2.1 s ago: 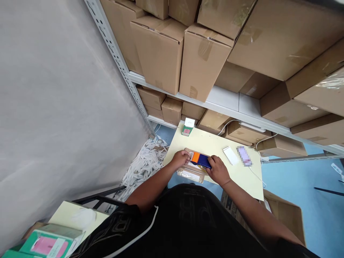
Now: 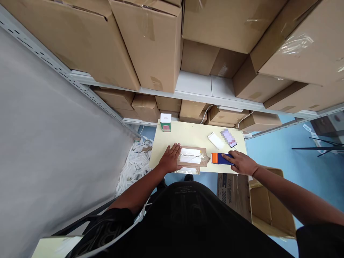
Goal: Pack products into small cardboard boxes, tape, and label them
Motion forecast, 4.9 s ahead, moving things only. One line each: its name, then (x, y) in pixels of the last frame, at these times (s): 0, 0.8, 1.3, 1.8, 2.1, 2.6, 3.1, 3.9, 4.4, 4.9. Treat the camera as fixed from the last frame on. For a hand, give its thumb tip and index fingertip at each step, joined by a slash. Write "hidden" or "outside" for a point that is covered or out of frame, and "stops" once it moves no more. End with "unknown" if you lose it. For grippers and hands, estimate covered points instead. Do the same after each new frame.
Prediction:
blue and orange tape dispenser: (222, 159) (217, 166) (214, 158) stops
small cardboard shipping box: (192, 159) (190, 157) (190, 159) (192, 158) (188, 154) (190, 150) (188, 154) (184, 158) (182, 176) outside
left hand: (182, 166)/(182, 147) (181, 162)/(177, 146) (176, 155)/(178, 151) (173, 167)/(172, 154) (177, 159)/(173, 154) (174, 149)/(175, 149) (175, 162)/(173, 150) (167, 165)/(167, 154) (169, 197)/(161, 187) outside
right hand: (232, 165)/(222, 155) (221, 166)/(220, 159) (216, 157)/(218, 155) (212, 160)/(209, 157) (205, 160)/(203, 158) (208, 150)/(202, 151) (203, 158)/(200, 155) (199, 159)/(201, 168) (194, 164)/(200, 171) unknown

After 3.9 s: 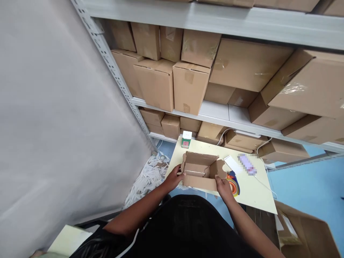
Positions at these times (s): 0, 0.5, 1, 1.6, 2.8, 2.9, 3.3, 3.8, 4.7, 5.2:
small cardboard shipping box: (201, 171) (197, 186) outside outside outside outside outside outside (192, 190) hidden
crumpled white paper scraps: hidden hidden hidden hidden hidden hidden hidden outside (186, 193) hidden
left hand: (185, 173)/(186, 164) (184, 204)/(178, 194) outside unknown

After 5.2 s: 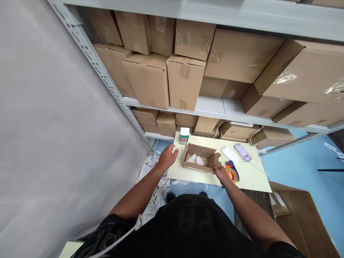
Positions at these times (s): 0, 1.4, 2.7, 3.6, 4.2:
small cardboard shipping box: hidden (202, 156) (200, 160) outside outside
green and pink product box: (184, 135) (199, 157) (194, 162) outside outside
left hand: (178, 149)/(176, 147) (190, 151)/(188, 151) (188, 168)/(188, 168) outside unknown

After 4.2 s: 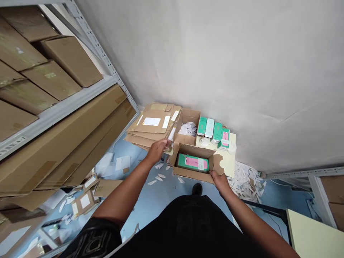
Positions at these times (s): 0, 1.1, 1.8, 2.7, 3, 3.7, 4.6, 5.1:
small cardboard shipping box: (195, 163) (184, 156) (184, 155) (191, 158) (228, 187) outside outside outside
green and pink product box: (193, 163) (184, 154) (184, 154) (188, 159) (226, 187) outside outside hidden
crumpled white paper wad: hidden hidden (192, 122) (192, 157) (229, 188) outside outside hidden
left hand: (168, 142)/(172, 144) (191, 133)/(192, 127) (189, 121)/(192, 121) (176, 149)/(182, 143) (212, 171)/(217, 164) (308, 237)/(311, 229) outside outside
right hand: (211, 170)/(210, 165) (198, 162)/(197, 165) (199, 162)/(197, 163) unknown

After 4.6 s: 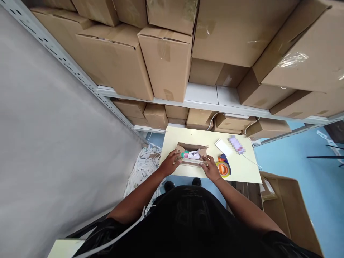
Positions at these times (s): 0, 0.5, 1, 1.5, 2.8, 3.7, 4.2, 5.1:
blue and orange tape dispenser: (223, 166) (223, 166) (221, 165) (202, 154) (192, 154) (216, 155) (213, 159) (217, 163)
right hand: (202, 164)/(202, 158) (203, 162)/(206, 156) (224, 166)/(226, 166) (209, 157)/(208, 146) (200, 158)/(195, 147) (224, 159)/(218, 148) (217, 162)/(214, 153) (206, 168)/(204, 159)

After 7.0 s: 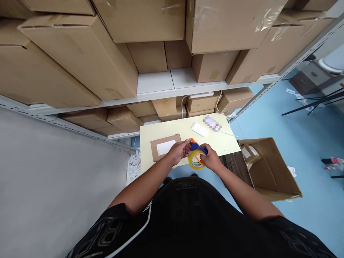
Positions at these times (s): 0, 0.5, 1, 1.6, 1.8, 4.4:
blue and orange tape dispenser: (197, 155) (204, 154) (205, 162) (187, 172) (187, 168) (181, 163)
left hand: (189, 139)/(190, 146) (194, 143)/(195, 149) (187, 138)/(188, 137) (180, 139)/(179, 134) (167, 144)/(160, 138) (176, 152)/(166, 141)
right hand: (202, 156)/(200, 148) (209, 155)/(206, 145) (209, 160)/(208, 153) (192, 170)/(190, 163) (191, 168)/(189, 161) (184, 167)/(183, 160)

